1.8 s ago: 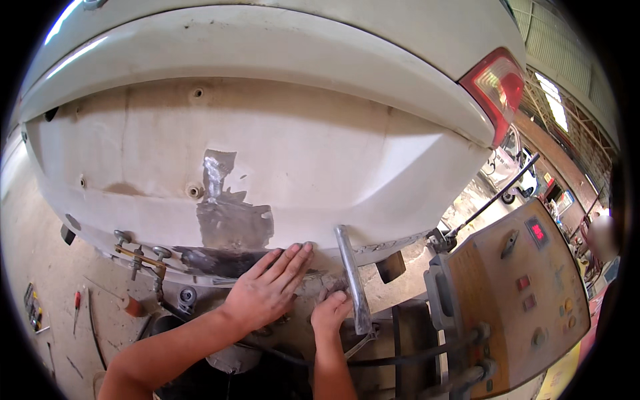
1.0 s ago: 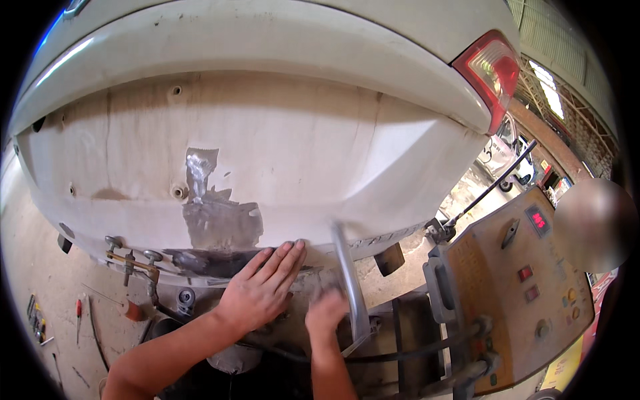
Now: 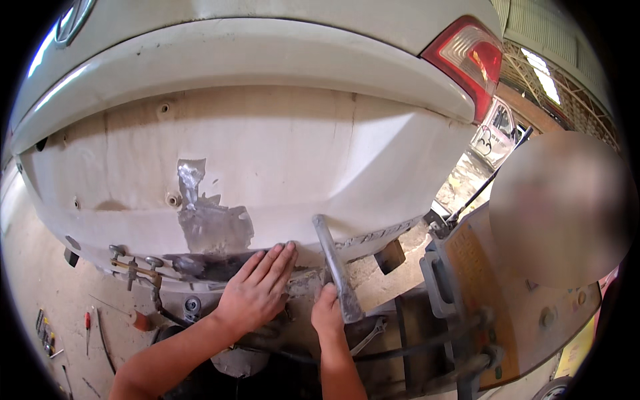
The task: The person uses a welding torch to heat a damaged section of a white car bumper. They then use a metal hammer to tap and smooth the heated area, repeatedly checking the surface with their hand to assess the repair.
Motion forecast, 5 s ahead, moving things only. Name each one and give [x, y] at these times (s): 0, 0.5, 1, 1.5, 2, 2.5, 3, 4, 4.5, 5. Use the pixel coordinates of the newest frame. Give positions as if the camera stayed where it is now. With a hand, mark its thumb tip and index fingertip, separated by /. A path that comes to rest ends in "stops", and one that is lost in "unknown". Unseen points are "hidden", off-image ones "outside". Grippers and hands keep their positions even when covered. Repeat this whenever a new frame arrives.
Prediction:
metal body hammer: [338, 272] [353, 309] [356, 317] [336, 313] [354, 323] [365, 326] [340, 306] [303, 311] hidden hidden
left hand: [279, 297]/[290, 256] [321, 259]/[328, 211] [292, 279]/[292, 227] [287, 281]/[277, 229] [352, 212]/[331, 141] [314, 262]/[323, 200] [222, 198]/[222, 122] [180, 218]/[172, 136] [83, 210]/[57, 197] [47, 180]/[43, 200]
right hand: [319, 282]/[316, 288] [342, 319]/[323, 315] [344, 326]/[330, 332] [320, 327]/[312, 323] [333, 333]/[326, 339] [349, 341]/[334, 339] [339, 341]/[324, 346] [309, 354]/[303, 347] [291, 350]/[292, 349] [286, 355]/[290, 354]

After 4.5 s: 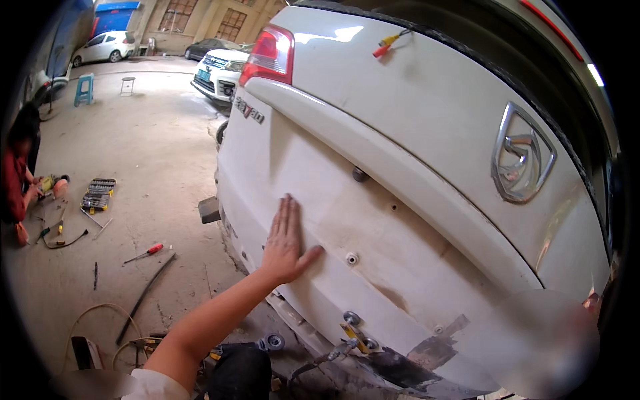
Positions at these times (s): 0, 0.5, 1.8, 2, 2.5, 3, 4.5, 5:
metal body hammer: hidden hidden hidden hidden outside outside [354, 376] [355, 356]
left hand: [322, 246]/[297, 203] [283, 167]/[252, 168] [320, 306]/[300, 260] [332, 269]/[298, 227] [328, 329]/[353, 295] [292, 308]/[336, 287] [328, 320]/[357, 311] [318, 319]/[345, 298]
right hand: outside outside outside outside outside outside [354, 392]/[357, 390] [358, 376]/[371, 377]

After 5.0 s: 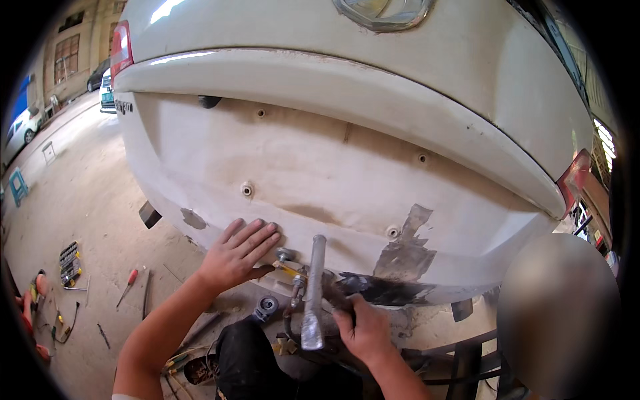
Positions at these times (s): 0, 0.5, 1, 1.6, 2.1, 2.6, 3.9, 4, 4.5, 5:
metal body hammer: [315, 295] [307, 324] [299, 321] [300, 318] [294, 298] [301, 294] [290, 315] [287, 331] [298, 296] [307, 286]
right hand: [328, 316]/[346, 311] [324, 318]/[339, 313] [320, 330]/[337, 323] [320, 329]/[337, 327] [313, 321]/[334, 321] [315, 325]/[335, 321] [314, 330]/[334, 324] [314, 329]/[334, 323] [312, 317]/[338, 315] [315, 319]/[337, 316]

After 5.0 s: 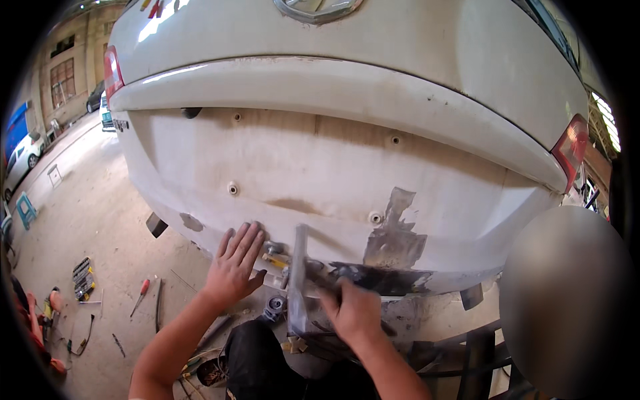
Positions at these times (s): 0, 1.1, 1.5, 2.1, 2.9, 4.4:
metal body hammer: [299, 280] [290, 301] [294, 293] [287, 293] [293, 288] [302, 289]

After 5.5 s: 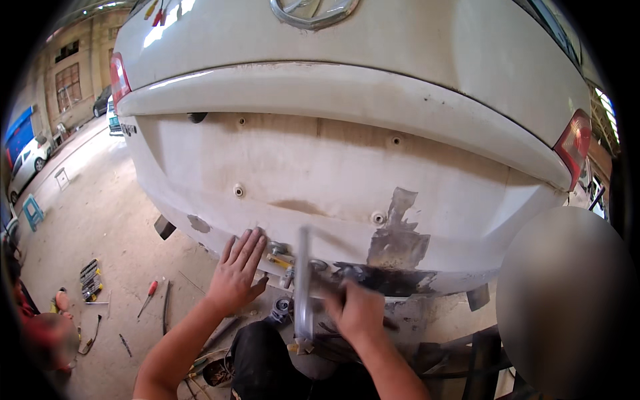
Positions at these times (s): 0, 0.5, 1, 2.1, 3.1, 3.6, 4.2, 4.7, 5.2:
metal body hammer: [304, 286] [291, 334] [301, 298] [321, 329] [351, 356] [352, 321] [331, 334] [358, 326] [353, 313]
right hand: [312, 311]/[337, 307] [310, 319]/[339, 313] [315, 312]/[344, 311] [335, 343]/[347, 338] [349, 383]/[344, 377] [327, 339]/[326, 340] [326, 322]/[330, 327] [344, 329]/[350, 329] [341, 326]/[346, 331]

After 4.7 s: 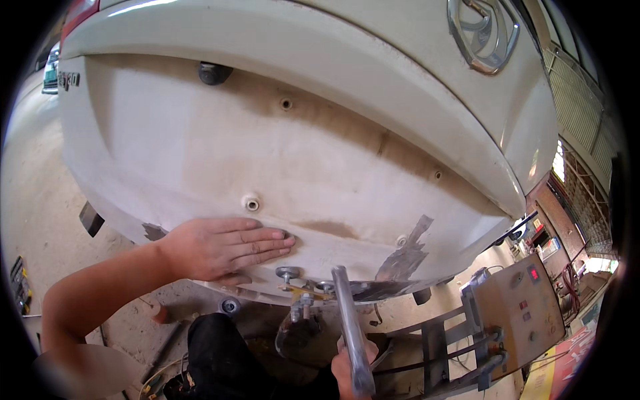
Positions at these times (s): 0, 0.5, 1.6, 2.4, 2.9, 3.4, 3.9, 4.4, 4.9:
metal body hammer: [351, 330] [344, 318] [341, 312] [362, 341] [367, 340] [351, 313] [342, 313] [343, 339] [356, 341]
left hand: [251, 276]/[283, 245] [243, 282]/[272, 249] [236, 283]/[259, 256] [235, 281]/[260, 254] unknown

